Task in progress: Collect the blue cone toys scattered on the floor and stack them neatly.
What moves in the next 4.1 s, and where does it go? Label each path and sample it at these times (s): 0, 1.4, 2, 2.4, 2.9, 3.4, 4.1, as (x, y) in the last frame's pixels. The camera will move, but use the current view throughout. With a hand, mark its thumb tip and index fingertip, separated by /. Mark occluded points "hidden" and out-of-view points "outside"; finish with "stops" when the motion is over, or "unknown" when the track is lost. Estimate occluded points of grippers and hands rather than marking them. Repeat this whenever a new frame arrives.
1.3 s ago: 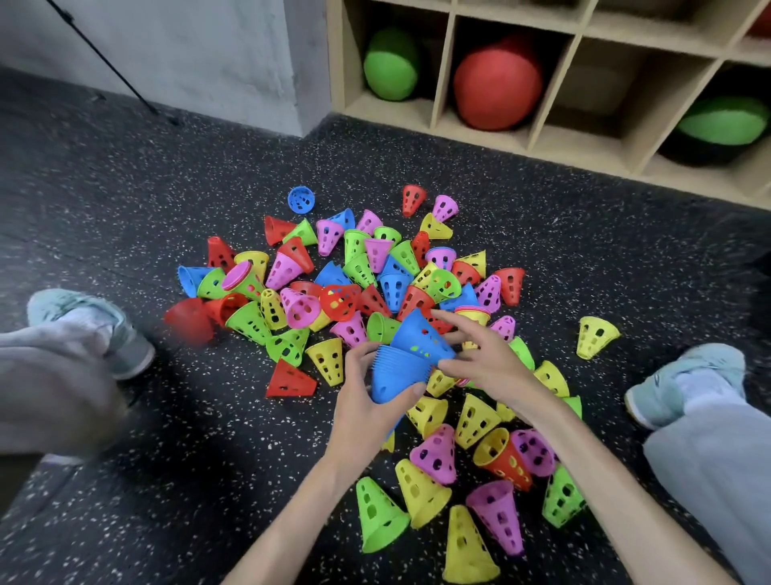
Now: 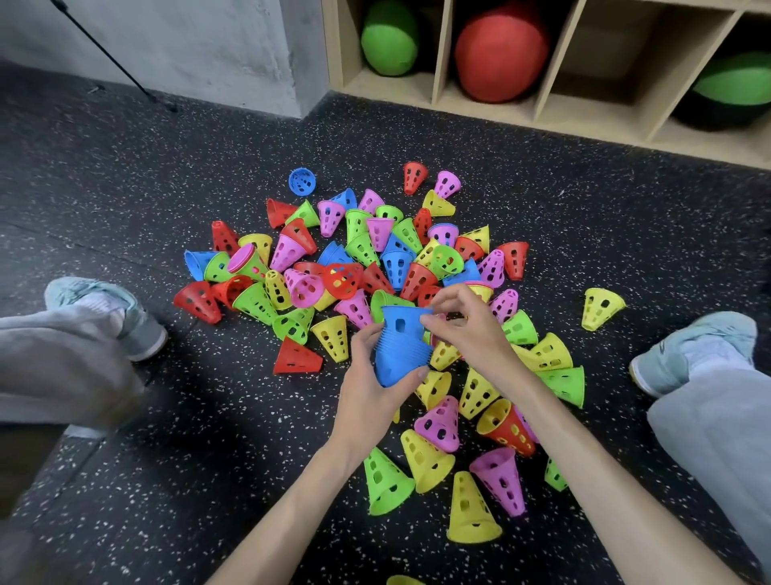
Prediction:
stack of blue cones: (400, 358) (411, 318) (450, 304) (458, 295) (438, 276) (377, 320) (359, 348)
blue perforated cone: (396, 268) (396, 268) (396, 268) (398, 270) (357, 311) (355, 338) hidden
left hand: (426, 370)/(385, 326) (406, 326)/(398, 300) (400, 267)/(395, 243) (402, 252)/(405, 246) (365, 293)/(368, 293) (357, 323)/(360, 310) (375, 355)/(375, 318)
right hand: (419, 314)/(428, 305) (417, 322)/(422, 318) (458, 307)/(462, 305) (466, 300)/(469, 299) (447, 279)/(453, 278) (373, 327)/(375, 323) (386, 350)/(368, 337)

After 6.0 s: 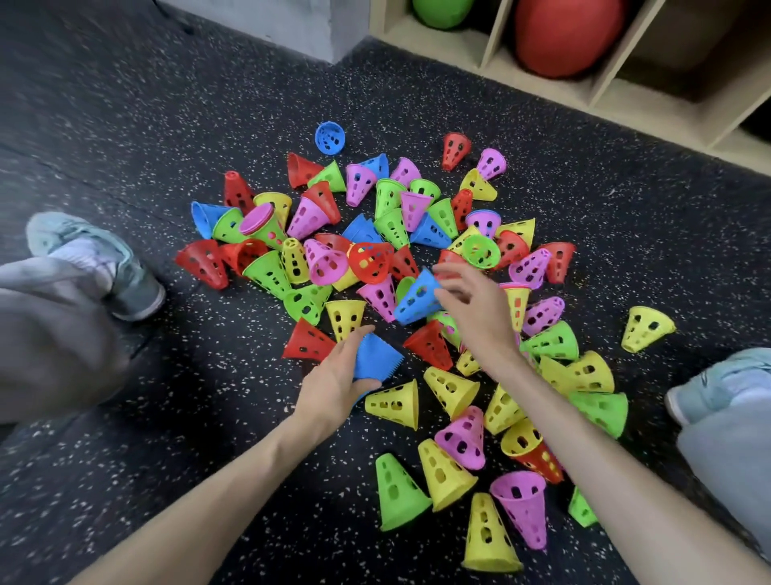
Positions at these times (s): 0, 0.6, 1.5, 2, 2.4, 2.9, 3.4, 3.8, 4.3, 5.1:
stack of blue cones: (376, 359) (373, 363) (379, 345) (410, 331) (425, 322) (433, 318) (440, 319) (444, 326) (422, 349) (385, 362)
blue perforated cone: (419, 298) (384, 337) hidden hidden hidden hidden hidden hidden hidden hidden
blue perforated cone: (360, 230) (360, 230) (360, 230) (360, 230) (360, 230) (367, 228) (348, 249) (363, 350) (376, 379) hidden
left hand: (378, 379)/(371, 324) (374, 387)/(369, 330) (390, 370)/(359, 309) (352, 245)/(354, 235) (363, 219)/(372, 216) (364, 228)/(365, 209) (352, 226)/(359, 221) (374, 343)/(379, 339) (390, 368)/(391, 365) (399, 386)/(392, 323)
right hand: (438, 290)/(433, 268) (397, 335)/(389, 326) (374, 358)/(384, 326) (408, 330)/(427, 303) (427, 319)/(444, 295) (435, 318)/(453, 293) (441, 317)/(461, 289) (445, 324)/(467, 294) (415, 347)/(435, 320) (398, 357)/(399, 336)

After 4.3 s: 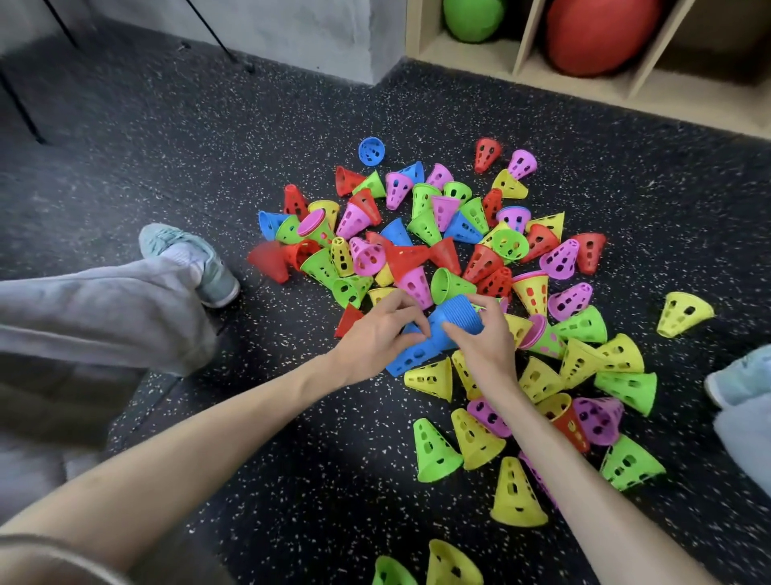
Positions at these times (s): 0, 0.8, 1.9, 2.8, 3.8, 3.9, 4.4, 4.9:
stack of blue cones: (451, 322) (419, 334) (414, 325) (417, 328) (412, 306) (416, 302) (436, 276) (466, 282)
blue perforated cone: (461, 229) (461, 229) (461, 229) (456, 218) (413, 286) hidden hidden hidden
left hand: (423, 338)/(424, 336) (432, 354)/(425, 301) (424, 344)/(408, 299) (428, 346)/(416, 301) (430, 321)/(396, 268) (435, 319)/(401, 264) (446, 298)/(434, 249) (406, 234)/(399, 232)
right hand: (445, 321)/(462, 297) (430, 330)/(431, 312) (469, 237)/(452, 231) (464, 211)/(460, 208) (429, 285)/(428, 285) (429, 292)/(432, 285) (428, 289)/(438, 276) (467, 281)/(475, 276)

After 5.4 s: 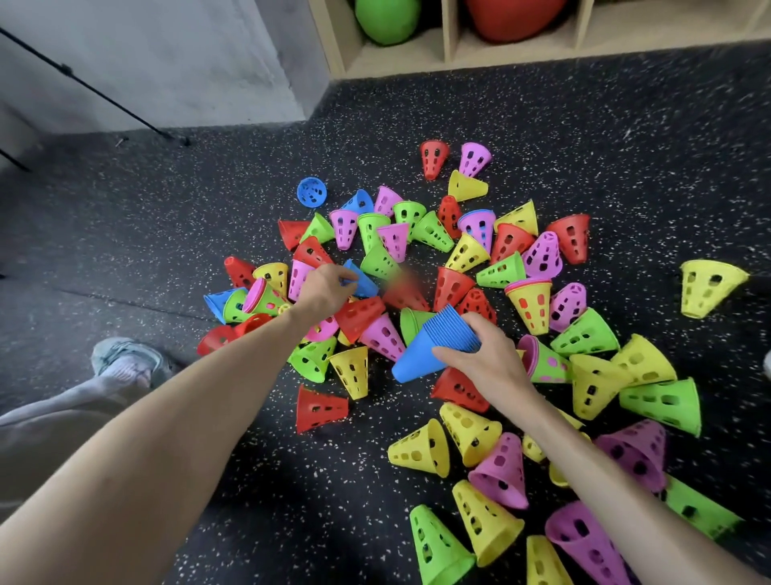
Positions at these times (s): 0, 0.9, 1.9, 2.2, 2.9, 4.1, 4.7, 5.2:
stack of blue cones: (435, 344) (420, 367) (404, 404) (400, 414) (393, 447) (379, 410) stops
blue perforated cone: (359, 280) (364, 436) (380, 430) hidden hidden hidden hidden hidden
blue perforated cone: hidden hidden hidden hidden hidden (464, 221) (464, 221) (479, 238)
left hand: (347, 282)/(352, 279) (362, 420)/(374, 421) (389, 457)/(365, 397) (401, 451)/(375, 391) (419, 473)/(386, 395) (396, 428)/(363, 371) (398, 428)/(370, 373) (399, 427)/(370, 371)
right hand: (437, 347)/(446, 337) (419, 372)/(437, 348) (397, 413)/(411, 395) (403, 416)/(411, 394) (396, 449)/(394, 443) (472, 246)/(447, 246) (484, 218)/(470, 206) (478, 236)/(492, 236)

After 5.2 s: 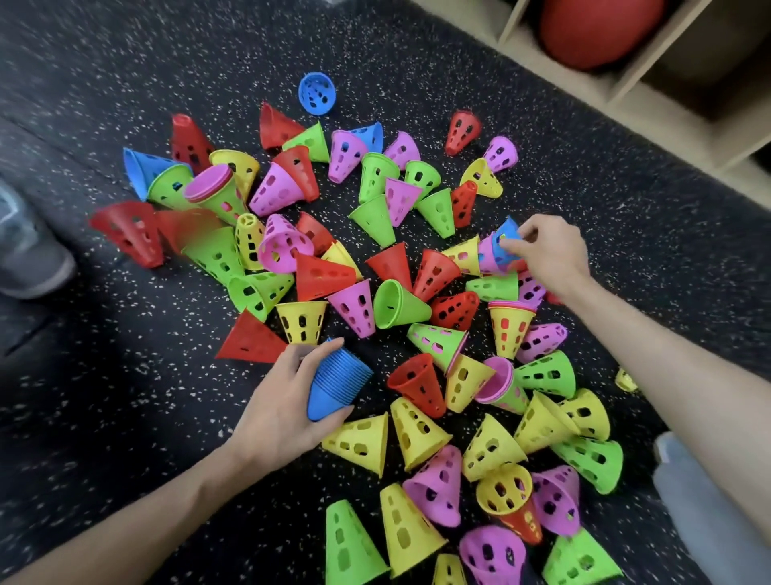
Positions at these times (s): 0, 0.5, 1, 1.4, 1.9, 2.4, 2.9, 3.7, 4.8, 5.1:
stack of blue cones: (337, 384) (355, 391) (346, 403) (330, 392) (326, 363) (338, 328) (325, 301) (333, 295) (382, 395) (371, 399)
blue perforated cone: (505, 242) (469, 284) (355, 367) hidden hidden hidden hidden hidden hidden hidden
blue perforated cone: (143, 170) (143, 170) (143, 170) (143, 170) (143, 170) (143, 170) (143, 170) (147, 145) (266, 454) (268, 441)
left hand: (350, 411)/(338, 337) (370, 426)/(352, 345) (369, 439)/(330, 342) (357, 433)/(306, 332) (350, 410)/(306, 303) (209, 234)/(201, 223) (159, 162)/(163, 161) (99, 122)/(95, 93) (259, 494)/(270, 417) (276, 482)/(250, 399)
right hand: (501, 239)/(514, 246) (491, 273)/(489, 281) (370, 366)/(364, 369) (329, 405)/(334, 379) (311, 399)/(337, 340) (333, 340)/(366, 299) (321, 323)/(342, 287) (325, 314)/(358, 269) (377, 401)/(417, 347) (363, 409)/(404, 354)

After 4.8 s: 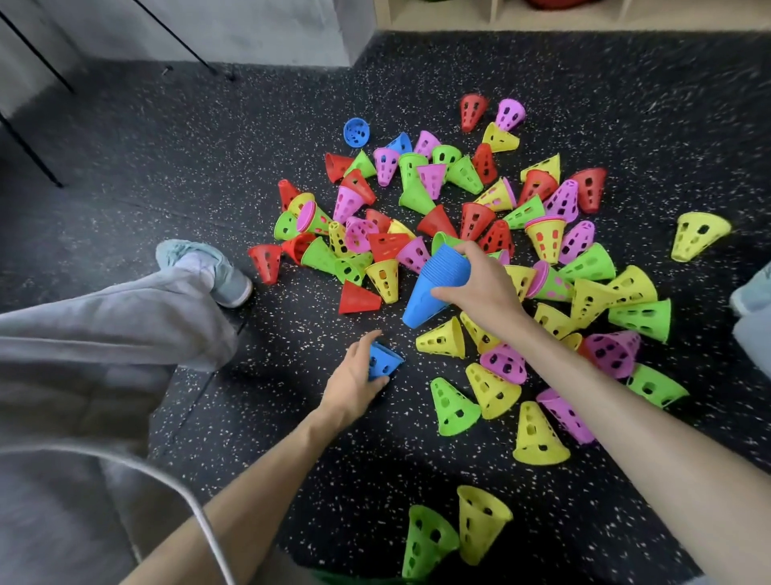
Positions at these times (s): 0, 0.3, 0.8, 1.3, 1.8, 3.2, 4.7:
stack of blue cones: (435, 286) (429, 292) (420, 302) (415, 308) (417, 315) (488, 32) (461, 114)
blue perforated cone: (383, 361) (381, 348) (406, 334) hidden hidden hidden hidden
left hand: (384, 377)/(378, 330) (390, 363)/(362, 319) (419, 342)/(390, 300) (419, 329)/(394, 297) (419, 336)/(394, 302) (462, 79)/outside (411, 138)/(396, 119)
right hand: (431, 288)/(449, 252) (425, 297)/(443, 260) (416, 311)/(429, 276) (415, 306)/(430, 276) (422, 310)/(427, 294) (481, 50)/outside (458, 119)/(480, 103)

